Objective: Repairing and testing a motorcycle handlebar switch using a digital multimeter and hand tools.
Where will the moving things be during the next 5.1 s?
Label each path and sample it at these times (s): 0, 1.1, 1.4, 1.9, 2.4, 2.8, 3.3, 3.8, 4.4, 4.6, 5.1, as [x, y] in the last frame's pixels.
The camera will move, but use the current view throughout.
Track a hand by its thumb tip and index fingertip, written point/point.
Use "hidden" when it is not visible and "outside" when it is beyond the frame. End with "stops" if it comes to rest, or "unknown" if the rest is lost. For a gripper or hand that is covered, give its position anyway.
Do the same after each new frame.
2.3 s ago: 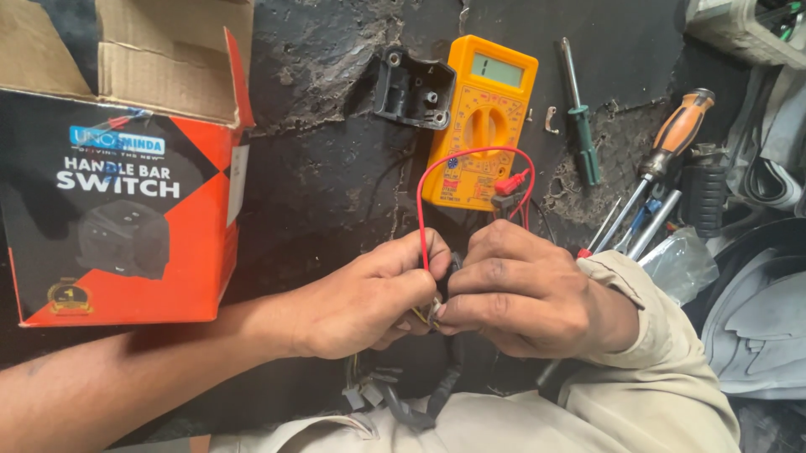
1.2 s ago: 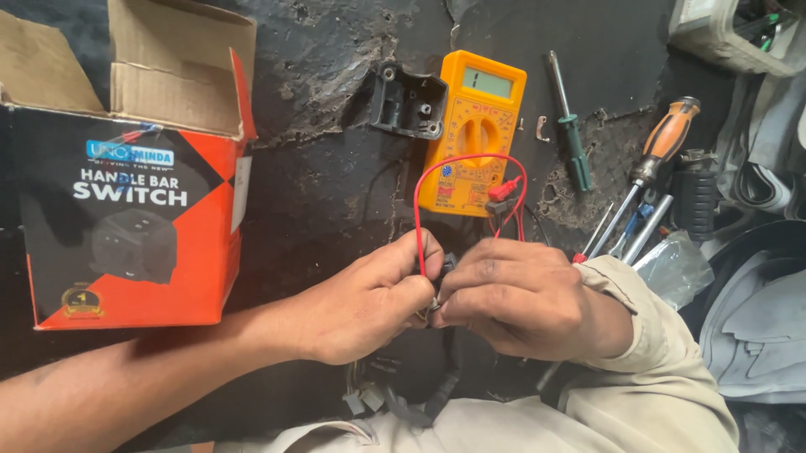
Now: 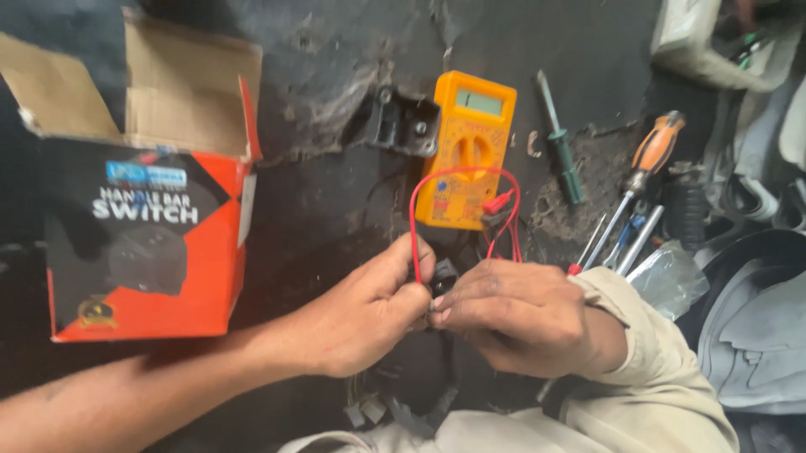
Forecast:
red test lead: [472, 169] [491, 167] [487, 166] [468, 165] [466, 164] [462, 163] [467, 164] [464, 163] [466, 161] [468, 163] [486, 156]
black test lead: [519, 229] [535, 233] [536, 232] [519, 230] [519, 226] [515, 225] [518, 227] [516, 227] [497, 230] [502, 235] [538, 239]
left hand: [423, 293]/[428, 283] [421, 304]/[424, 293] [422, 299]/[429, 287] [420, 275]/[429, 282] [419, 276]/[426, 283] [419, 274]/[427, 283] [418, 288]/[413, 288] [422, 285]/[422, 286] [415, 284]/[408, 284] [417, 286]/[418, 287] [422, 264]/[426, 287]
right hand: [452, 317]/[445, 309] [459, 333]/[453, 333] [464, 328]/[456, 330] [450, 307]/[450, 304] [454, 313]/[447, 310] [439, 318]/[446, 315] [443, 322]/[439, 316] [440, 318]/[436, 314] [435, 343]/[427, 330] [442, 345]/[430, 331] [609, 185]/[603, 155]

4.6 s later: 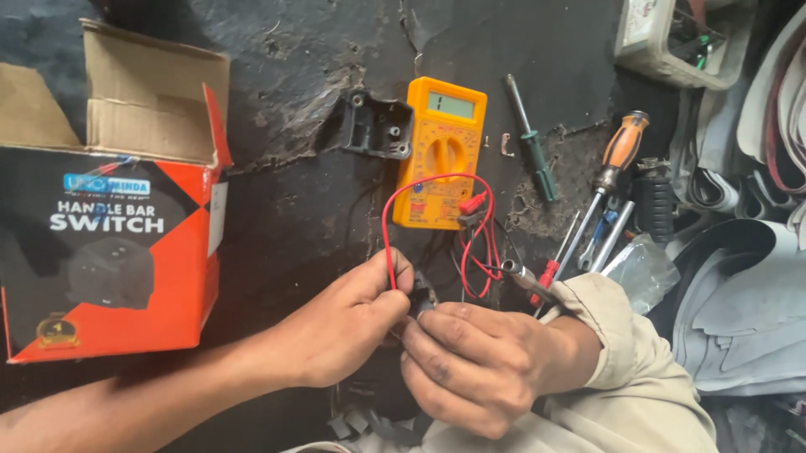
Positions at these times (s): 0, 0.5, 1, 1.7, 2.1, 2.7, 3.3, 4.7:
black handlebar switch with wiring harness: [421, 299] [425, 313] [426, 306] [446, 288] [457, 293] [473, 293] [449, 294] [431, 310]
red test lead: [448, 175] [466, 169] [538, 179] [567, 170] stops
black test lead: [485, 245] [519, 248] [563, 170] [573, 176] stops
left hand: [401, 300]/[402, 301] [405, 279]/[410, 301] [386, 300]/[408, 294] [413, 297]/[427, 270] [415, 361]/[395, 345] [434, 372]/[456, 258] [425, 348]/[439, 262] [439, 377]/[445, 213]
right hand: [427, 362]/[415, 348] [586, 196]/[578, 168] [698, 152]/[682, 119] [477, 335]/[470, 260] [468, 315]/[473, 293] [494, 324]/[494, 321] [486, 318]/[497, 301] [463, 200]/[493, 177]

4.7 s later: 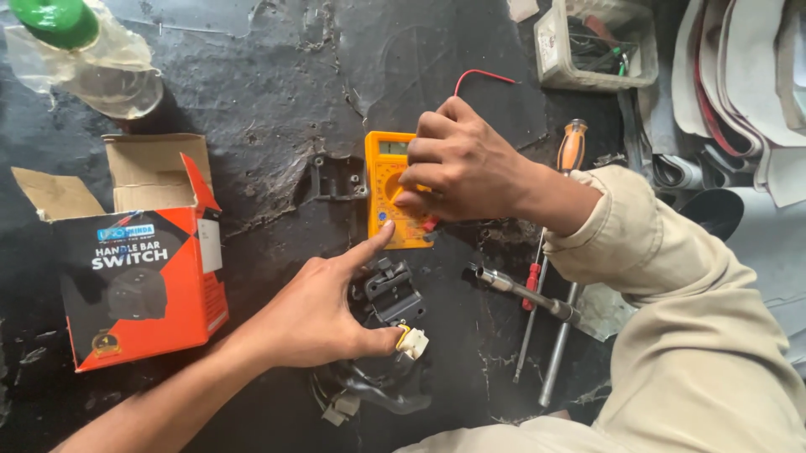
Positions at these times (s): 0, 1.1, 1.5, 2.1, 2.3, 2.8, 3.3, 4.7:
black handlebar switch with wiring harness: [392, 293] [400, 290] [401, 291] [411, 312] [407, 292] [394, 305] [379, 309] [400, 326]
green-handled screwdriver: [478, 159] [478, 159] [478, 159] [478, 159] [496, 161] [509, 159] hidden [487, 321]
left hand: [402, 341]/[391, 220] [402, 335]/[393, 221] [403, 335]/[396, 220] [416, 352]/[415, 285] [420, 331]/[408, 265] [411, 351]/[404, 282] [394, 367]/[382, 286] [421, 359]/[394, 300]
right hand: [400, 205]/[417, 182] [434, 195]/[403, 194] [424, 200]/[408, 179] [522, 192]/[525, 183] [502, 200]/[520, 182] [540, 202]/[534, 156] unknown

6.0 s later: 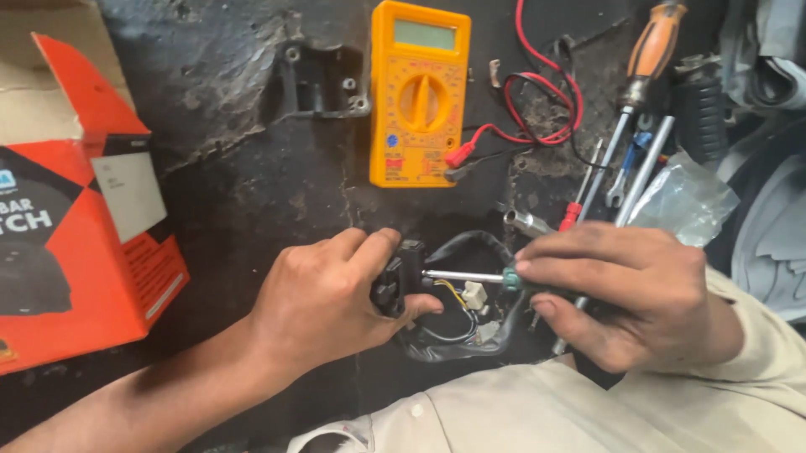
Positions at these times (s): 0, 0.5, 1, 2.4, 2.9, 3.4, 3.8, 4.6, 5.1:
black handlebar switch with wiring harness: [401, 277] [395, 275] [401, 272] [402, 263] [399, 273] [397, 274] [385, 267] [384, 262] [390, 253]
green-handled screwdriver: [511, 278] [512, 274] [514, 275] [508, 252] [504, 291] [507, 293] [517, 275] [500, 277] [537, 269]
left hand: [429, 311]/[389, 244] [433, 310]/[386, 243] [431, 303]/[394, 236] [435, 286]/[388, 226] [432, 307]/[387, 240] [430, 308]/[379, 247] [431, 302]/[372, 238] [427, 303]/[364, 238] [435, 294]/[370, 219]
right hand: [539, 293]/[532, 265] [529, 296]/[519, 261] [527, 293]/[520, 271] [531, 270]/[521, 253] [537, 301]/[529, 284] [536, 293]/[575, 263] [544, 271]/[556, 253] [530, 279]/[536, 260] [546, 285]/[551, 249]

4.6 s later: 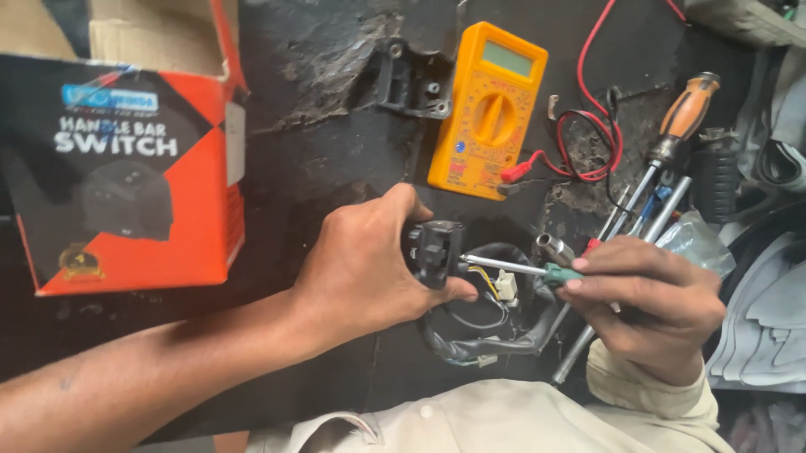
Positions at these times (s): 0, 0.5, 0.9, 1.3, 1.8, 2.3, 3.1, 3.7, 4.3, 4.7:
black handlebar switch with wiring harness: [436, 252] [442, 244] [442, 245] [439, 241] [436, 239] [431, 240] [447, 279] stops
yellow digital multimeter: [489, 112] [489, 112] [489, 112] [489, 112] [489, 112] [489, 112] [489, 112] outside outside outside
red test lead: [588, 128] [588, 128] [588, 128] [588, 128] [588, 128] [588, 128] [588, 128] [588, 128] [605, 66] [638, 40]
black test lead: [613, 145] [613, 145] [613, 145] [613, 145] [613, 145] [613, 145] [613, 145] [613, 145] [635, 80] [626, 84]
green-handled screwdriver: [554, 274] [605, 263] [630, 257] [629, 254] [627, 257] [539, 188] [539, 188] [556, 95] [617, 72] [617, 72]
small metal wire clamp: [553, 107] [553, 107] [553, 107] [553, 107] [553, 107] [553, 107] [553, 107] [553, 107] [553, 107] [597, 77]
left hand: [470, 295]/[420, 228] [478, 288]/[427, 211] [479, 288]/[427, 211] [477, 284]/[427, 216] [475, 284]/[425, 213] [474, 283]/[427, 211] [464, 318]/[446, 243] stops
right hand: [562, 289]/[575, 271] [583, 293]/[601, 257] [616, 276]/[631, 265] [595, 289]/[648, 257] [606, 294]/[631, 253] [592, 278]/[593, 248] [535, 228]/[505, 217] [520, 107]/[480, 76] [577, 138]/[594, 107] [605, 98]/[624, 90]

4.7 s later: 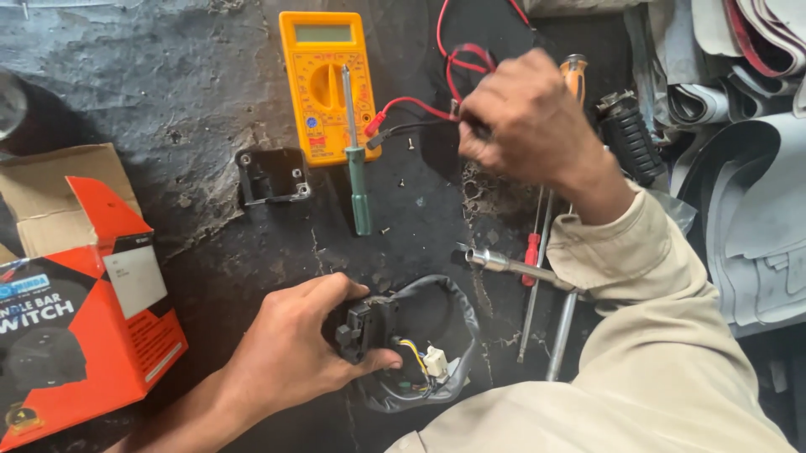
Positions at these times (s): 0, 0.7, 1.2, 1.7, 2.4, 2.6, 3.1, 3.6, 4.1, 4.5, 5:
black handlebar switch with wiring harness: [366, 327] [365, 327] [364, 329] [364, 330] [364, 331] [365, 332] [365, 333] [363, 331] [347, 320] [355, 321] [343, 324]
black test lead: [453, 116] [460, 76] stops
small metal wire clamp: [453, 109] [450, 107] [446, 105] [446, 105] [446, 105] [446, 105] [450, 108] [423, 152] [412, 158] stops
long silver screw: [411, 143] [411, 143] hidden hidden hidden [421, 172] stops
left hand: [395, 365]/[359, 298] [394, 364]/[357, 298] [392, 365]/[355, 298] [391, 367]/[355, 300] [391, 368]/[357, 300] [392, 368]/[356, 301] [392, 370]/[357, 301] [389, 368]/[353, 299] [377, 367]/[342, 293] [386, 364]/[342, 293] [367, 366]/[352, 291]
right hand: [462, 125]/[473, 114] [440, 139]/[424, 117] [441, 195]/[410, 176] [425, 203]/[409, 191] [423, 196]/[426, 180] [431, 186]/[433, 173] [466, 117]/[464, 99] [434, 166]/[431, 153] [407, 239]/[382, 226] [401, 231]/[398, 218] [398, 245]/[393, 229]

